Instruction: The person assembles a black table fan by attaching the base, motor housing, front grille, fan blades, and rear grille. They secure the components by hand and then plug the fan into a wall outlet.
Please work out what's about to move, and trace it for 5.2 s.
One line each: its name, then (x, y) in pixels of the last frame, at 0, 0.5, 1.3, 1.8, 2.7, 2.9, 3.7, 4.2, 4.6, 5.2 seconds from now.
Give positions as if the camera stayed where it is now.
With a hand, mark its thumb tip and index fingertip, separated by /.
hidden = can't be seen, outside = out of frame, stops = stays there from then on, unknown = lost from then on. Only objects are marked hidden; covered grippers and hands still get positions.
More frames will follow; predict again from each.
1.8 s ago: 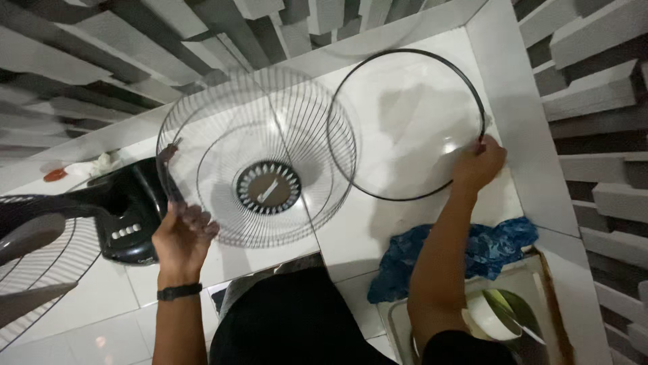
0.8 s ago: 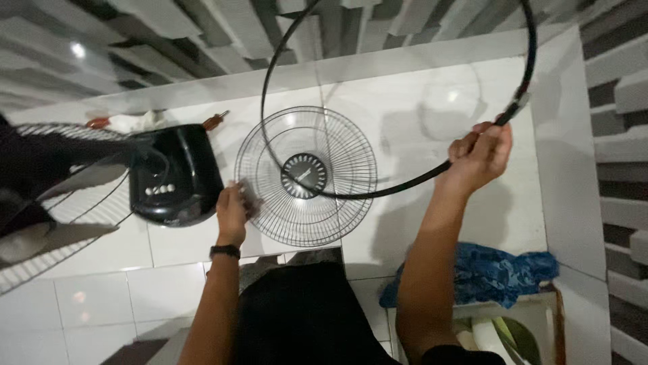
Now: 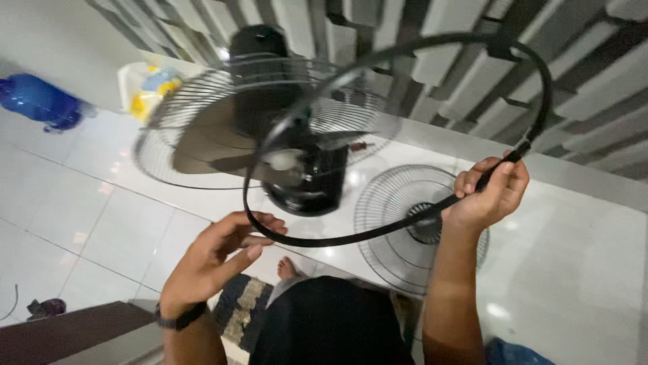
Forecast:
black plastic rim ring: (398, 140) (330, 151) (327, 147) (331, 142) (360, 140) (366, 139) (360, 153) (354, 150) (330, 145) (298, 138)
left hand: (255, 249)/(269, 219) (181, 214)/(169, 196) (180, 203)/(172, 188) (212, 200)/(203, 189) (263, 195)/(259, 190) (270, 194)/(265, 189) (281, 199)/(284, 200) (260, 205)/(252, 194) (175, 196)/(144, 176) (158, 147)/(148, 122)
right hand: (512, 166)/(504, 156) (421, 155)/(416, 152) (415, 156)/(412, 151) (398, 158)/(404, 149) (386, 173)/(395, 160) (384, 173)/(395, 159) (359, 180)/(364, 174) (372, 183)/(374, 173) (457, 168)/(456, 137) (363, 98)/(353, 74)

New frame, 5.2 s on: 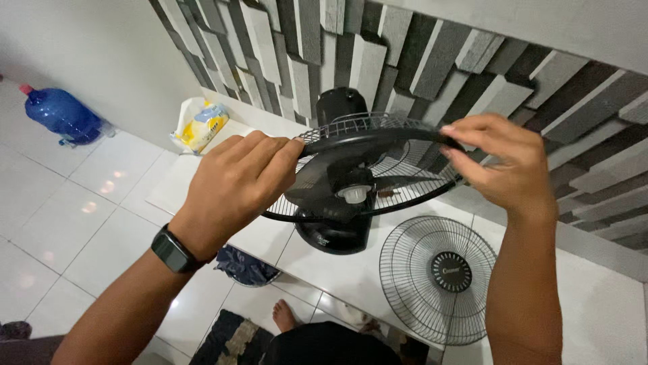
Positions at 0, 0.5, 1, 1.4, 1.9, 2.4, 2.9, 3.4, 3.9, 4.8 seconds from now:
round wire front grille: (446, 278) (446, 278) (446, 278) (446, 278) (446, 278) (446, 278) (466, 272) (469, 276) (463, 285) (423, 306)
black plastic rim ring: (356, 174) (351, 166) (351, 162) (343, 154) (349, 163) (387, 176) stops
left hand: (291, 163)/(299, 142) (286, 150)/(284, 138) (279, 144)/(273, 132) (273, 135)/(267, 127) (287, 144)/(281, 129) (418, 277)/(421, 264) (418, 277)/(391, 257) (428, 263)/(407, 261) (424, 256)/(409, 253) (358, 283)/(361, 306)
right hand: (446, 147)/(446, 128) (440, 135)/(440, 122) (438, 140)/(440, 124) (439, 129)/(444, 122) (435, 134)/(438, 125) (556, 244)/(559, 242) (519, 258)/(528, 254) (526, 260)/(526, 266) (511, 279)/(520, 279) (487, 316)/(490, 315)

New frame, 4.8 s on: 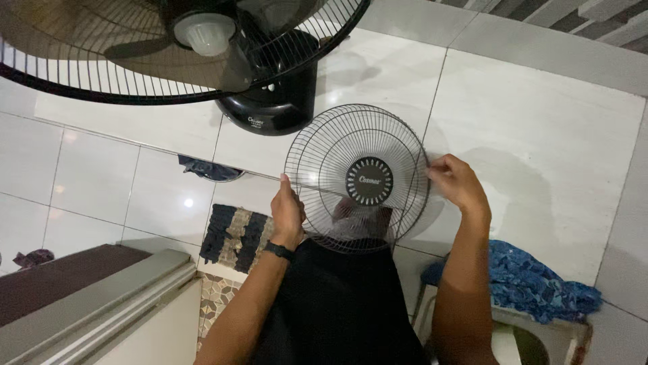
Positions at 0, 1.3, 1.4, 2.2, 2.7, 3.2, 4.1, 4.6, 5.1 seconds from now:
round wire front grille: (359, 179) (218, 85) (217, 83) (223, 85) (232, 112) (236, 124) (230, 99) (228, 93) (218, 89)
left hand: (281, 177)/(290, 199) (112, 175)/(63, 143) (115, 162)/(61, 139) (113, 168)/(64, 136) (90, 205)/(50, 142) (81, 215)/(55, 134) (86, 177)/(78, 132) (90, 172)/(89, 136) (87, 172)/(92, 132)
right hand: (427, 170)/(433, 167) (341, 38)/outside (339, 33)/outside (349, 40)/outside (382, 66)/outside (375, 69)/outside (375, 14)/outside (371, 15)/outside (358, 15)/outside

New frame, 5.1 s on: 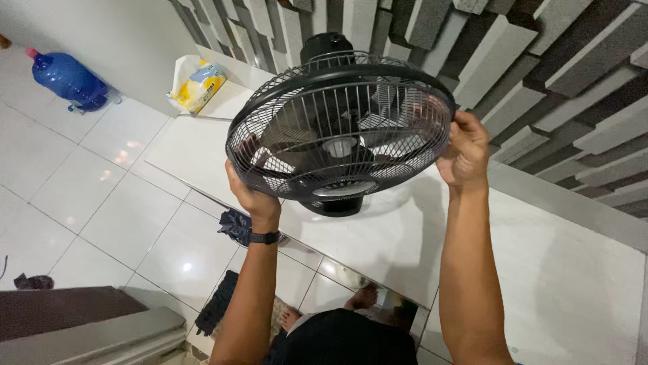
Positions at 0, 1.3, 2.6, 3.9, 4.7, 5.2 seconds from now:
round wire front grille: (340, 144) (359, 143) (349, 137) (441, 236) (427, 243) (422, 242)
black plastic rim ring: (340, 124) (340, 124) (340, 124) (359, 108) (366, 112) (357, 112)
left hand: (231, 170)/(247, 145) (242, 173)/(243, 146) (236, 166)/(252, 158) (304, 175)/(304, 177) (295, 171)/(289, 173) (274, 162)/(268, 159)
right hand: (453, 126)/(452, 116) (472, 112)/(443, 95) (462, 111)/(446, 107) (537, 206)/(507, 222) (496, 182)/(476, 200) (490, 177)/(474, 197)

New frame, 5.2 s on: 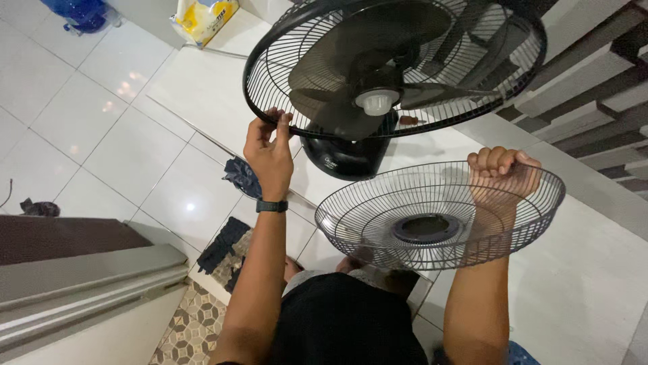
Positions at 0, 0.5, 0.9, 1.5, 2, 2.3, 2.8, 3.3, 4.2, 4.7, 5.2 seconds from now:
round wire front grille: (435, 217) (388, 226) (360, 186) (397, 187) (398, 186) (399, 183) (427, 164) (441, 168) (452, 162) (432, 197) (389, 219)
black plastic rim ring: (395, 63) (382, 63) (365, 58) (360, 59) (358, 61) (359, 59) (366, 57) (374, 58) (375, 67) (408, 87) (408, 87)
left hand: (284, 118)/(278, 113) (252, 94)/(243, 76) (240, 91)/(234, 84) (239, 83)/(232, 82) (238, 80)/(231, 81) (238, 80)/(231, 84) (243, 80)/(233, 82) (253, 35)/(247, 6) (285, 27)/(281, 4) (305, 191)/(299, 159) (249, 221)/(266, 158)
right hand: (523, 155)/(501, 176) (447, 138)/(448, 123) (427, 112)/(431, 127) (455, 111)/(464, 105) (450, 110)/(455, 101) (453, 101)/(458, 94) (479, 88)/(486, 86) (491, 80)/(507, 60) (490, 74)/(510, 59) (553, 118)/(557, 132) (547, 170)/(537, 189)

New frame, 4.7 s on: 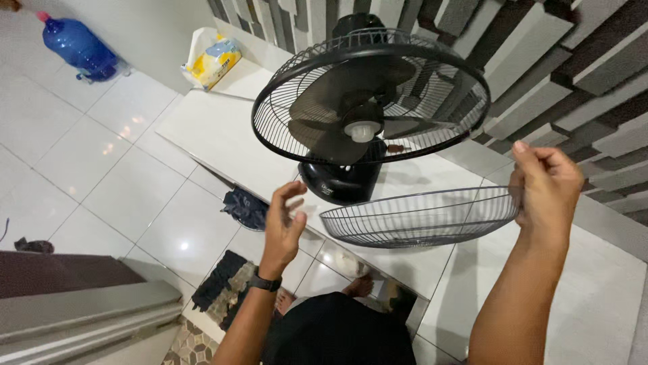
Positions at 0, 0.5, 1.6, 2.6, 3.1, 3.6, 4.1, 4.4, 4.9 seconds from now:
round wire front grille: (421, 219) (381, 236) (386, 230) (393, 209) (387, 195) (378, 174) (373, 157) (370, 151) (364, 152)
black plastic rim ring: (371, 104) (371, 104) (371, 104) (371, 104) (371, 104) (371, 104) (380, 118) stops
left hand: (304, 210)/(299, 183) (252, 236)/(269, 182) (259, 222)/(281, 178) (258, 199)/(273, 162) (258, 182)/(274, 154) (250, 166)/(265, 144) (247, 152)/(264, 137) (241, 145)/(260, 132) (236, 142)/(265, 130)
right hand: (519, 147)/(524, 159) (518, 191)/(511, 208) (521, 173)/(518, 190) (536, 131)/(531, 149) (522, 122)/(517, 137) (522, 109)/(510, 104) (498, 114)/(492, 103) (501, 104)/(482, 102) (488, 120)/(478, 103)

